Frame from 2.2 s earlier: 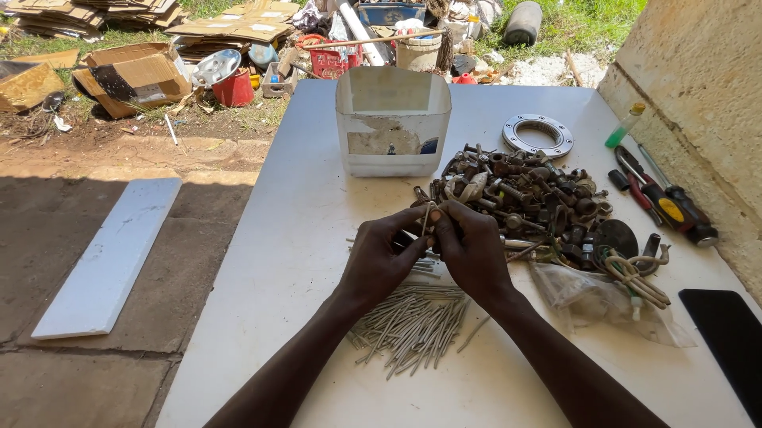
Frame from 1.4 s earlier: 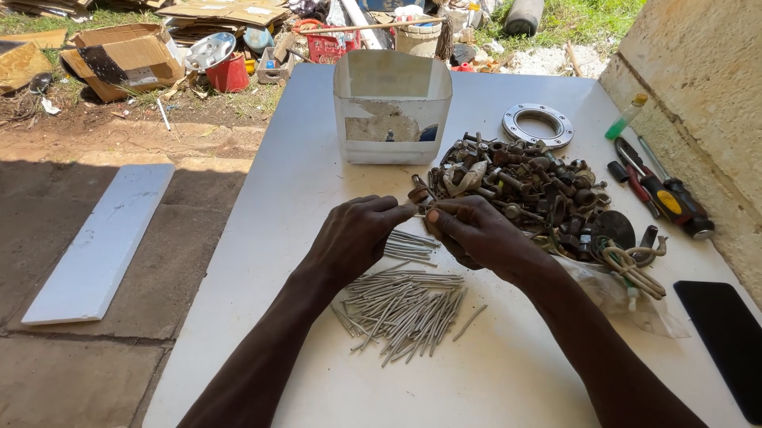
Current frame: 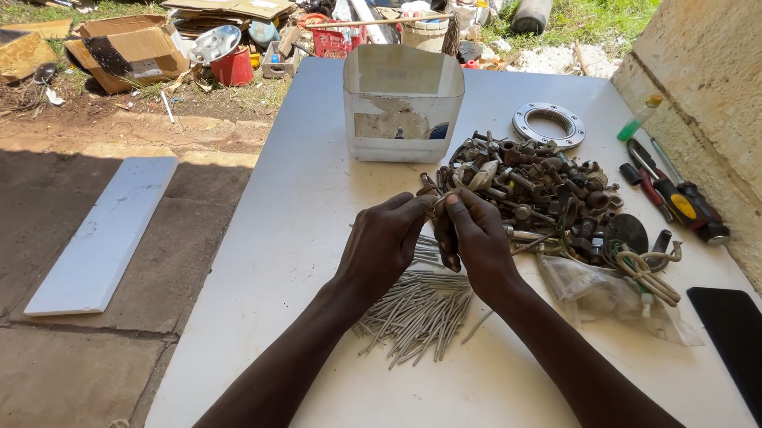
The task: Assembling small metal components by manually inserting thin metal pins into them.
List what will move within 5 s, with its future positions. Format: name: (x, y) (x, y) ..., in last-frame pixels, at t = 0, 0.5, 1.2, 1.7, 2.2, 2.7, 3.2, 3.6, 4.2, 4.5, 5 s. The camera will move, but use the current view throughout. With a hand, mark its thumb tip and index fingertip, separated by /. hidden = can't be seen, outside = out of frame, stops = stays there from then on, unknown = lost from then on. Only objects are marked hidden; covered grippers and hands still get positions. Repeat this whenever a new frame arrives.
thin silver metal pin: (438, 201) (424, 214) (441, 209) (429, 213) (432, 222) (435, 224) (429, 206) (359, 213) hidden hidden hidden
small bunch of short metal pins: hidden hidden hidden hidden hidden hidden (453, 207) (485, 210) (467, 212) hidden hidden
left hand: (428, 209)/(441, 208) (404, 211)/(411, 218) (429, 225)/(437, 224) (408, 218)/(418, 221) (409, 221)/(414, 228) (417, 218)/(425, 230) (423, 208)/(432, 241) (387, 210)/(394, 219) (389, 230)/(400, 222) (390, 238)/(399, 233) (398, 239)/(409, 236)
right hand: (452, 196)/(433, 216) (436, 217)/(429, 243) (457, 198)/(436, 223) (441, 207)/(437, 234) (438, 215)/(427, 222) (440, 217)/(427, 221) (460, 188)/(433, 205) (490, 176)/(471, 195) (447, 196)/(437, 215) (449, 197)/(440, 207) (423, 234)/(416, 227)

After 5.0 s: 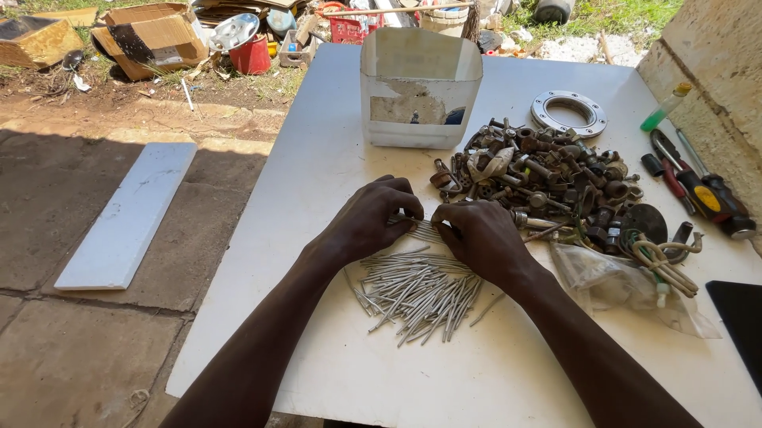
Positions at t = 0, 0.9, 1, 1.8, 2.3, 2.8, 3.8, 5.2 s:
thin silver metal pin: (424, 221) (418, 231) (425, 242) (463, 225) (464, 229) (443, 214) (434, 192) (456, 178)
small bunch of short metal pins: hidden (502, 191) (496, 198) (469, 208) hidden hidden hidden hidden
left hand: (412, 224)/(423, 221) (433, 240)/(436, 248) (439, 251)/(439, 260) (457, 241)/(462, 250) (443, 220)/(449, 231) (436, 208)/(439, 221) (419, 174)/(441, 190) (457, 196)/(466, 176)
right hand: (437, 220)/(430, 213) (502, 164)/(485, 178) (497, 167)/(476, 182) (467, 199)/(452, 176) (490, 189)/(474, 196) (449, 203)/(430, 215) (462, 187)/(457, 203) (474, 182)/(453, 201)

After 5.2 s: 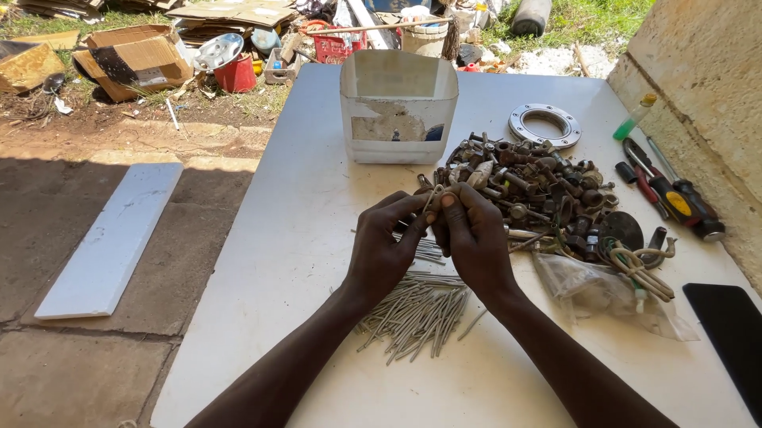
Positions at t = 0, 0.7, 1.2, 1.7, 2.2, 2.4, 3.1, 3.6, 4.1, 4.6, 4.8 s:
thin silver metal pin: (433, 194) (417, 206) (429, 210) (431, 206) (410, 211) (420, 209) (430, 208) (421, 216) (422, 221) (427, 244) (425, 239)
left hand: (435, 211)/(443, 192) (395, 209)/(409, 207) (421, 220)/(413, 243) (421, 216)/(416, 234) (392, 210)/(392, 220) (402, 215)/(402, 225) (415, 220)/(431, 215) (403, 220)/(416, 222) (402, 223)/(418, 227) (406, 245)/(413, 255) (406, 227)/(420, 240)
right hand: (451, 197)/(432, 216) (434, 208)/(427, 238) (445, 203)/(432, 227) (446, 195)/(427, 219) (426, 211)/(419, 235) (434, 205)/(431, 231) (438, 200)/(427, 229) (432, 210)/(426, 234) (432, 213)/(427, 237) (437, 248)/(427, 257) (438, 236)/(424, 251)

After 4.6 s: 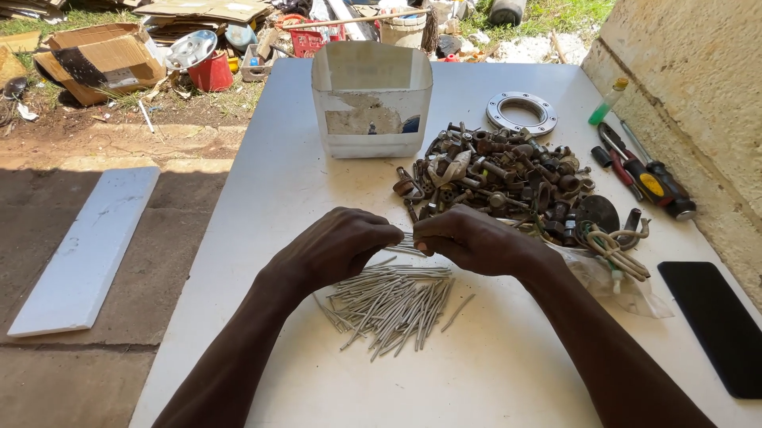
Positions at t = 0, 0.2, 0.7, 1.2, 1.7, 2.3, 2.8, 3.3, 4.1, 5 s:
thin silver metal pin: (408, 237) (405, 232) (409, 215) (401, 197) (413, 206) hidden hidden hidden hidden hidden
thin silver metal pin: hidden hidden hidden hidden hidden (368, 222) (380, 227) (399, 218) (399, 197) (399, 209)
left hand: (387, 239)/(395, 248) (385, 221)/(401, 233) (395, 215)/(406, 226) (387, 201)/(398, 222) (398, 201)/(413, 227) (367, 227)/(377, 221) (382, 230)/(387, 232) (388, 214)/(392, 222) (379, 195)/(400, 210) (397, 211)/(429, 172)
right hand: (419, 240)/(410, 250) (418, 228)/(406, 244) (422, 213)/(419, 239) (440, 180)/(423, 203) (427, 184)/(413, 197) (432, 183)/(429, 209) (404, 209)/(401, 220) (404, 219)/(400, 227) (409, 198)/(413, 221) (412, 203)/(405, 221)

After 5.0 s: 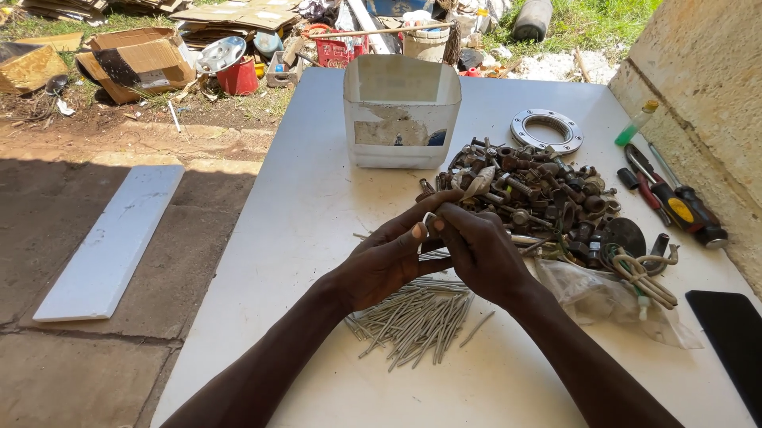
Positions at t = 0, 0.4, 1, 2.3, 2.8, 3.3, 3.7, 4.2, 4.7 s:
left hand: (425, 225)/(457, 187) (438, 226)/(457, 194) (432, 227)/(438, 203) (409, 231)/(411, 238) (423, 224)/(430, 217) (397, 231)/(421, 230) (412, 232)/(415, 239) (398, 228)/(423, 230) (418, 232)/(421, 238)
right hand: (437, 217)/(428, 234) (431, 226)/(430, 238) (448, 203)/(429, 227) (436, 216)/(431, 243) (443, 208)/(423, 230) (431, 231)/(421, 250) (439, 216)/(429, 239) (432, 227)/(425, 251) (441, 210)/(428, 233)

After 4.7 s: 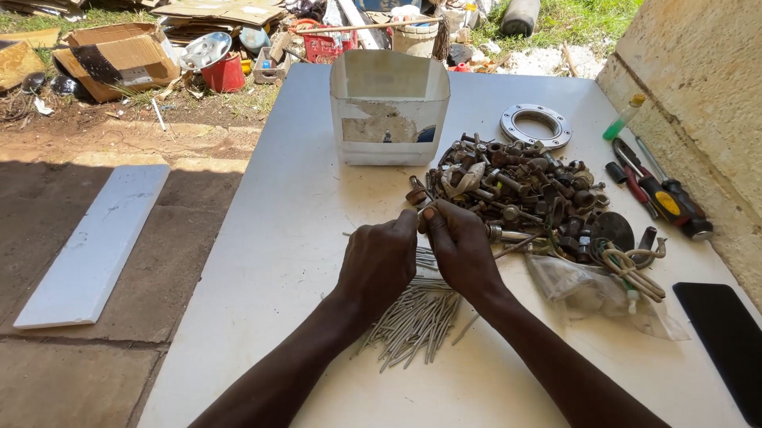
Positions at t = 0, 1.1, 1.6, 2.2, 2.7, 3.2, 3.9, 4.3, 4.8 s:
thin silver metal pin: (421, 212) (408, 213) (422, 214) (412, 220) (407, 223) hidden hidden hidden hidden
small bunch of short metal pins: hidden (458, 244) (448, 239) (451, 244) (457, 251) (454, 250) (438, 252) (434, 245) (479, 217)
left hand: (410, 232)/(413, 237) (400, 219)/(422, 223) (414, 227)/(424, 190) (420, 218)/(430, 197) (427, 224)/(431, 193) (451, 285)/(456, 197) (450, 289)/(452, 200) (442, 274)/(446, 203) (372, 224)/(384, 216)
right hand: (432, 209)/(420, 232) (442, 217)/(423, 214) (437, 203)/(414, 220) (446, 197)/(431, 227) (446, 214)/(429, 211) (454, 208)/(430, 222) (453, 204)/(414, 213) (444, 204)/(414, 211) (474, 187)/(460, 209)

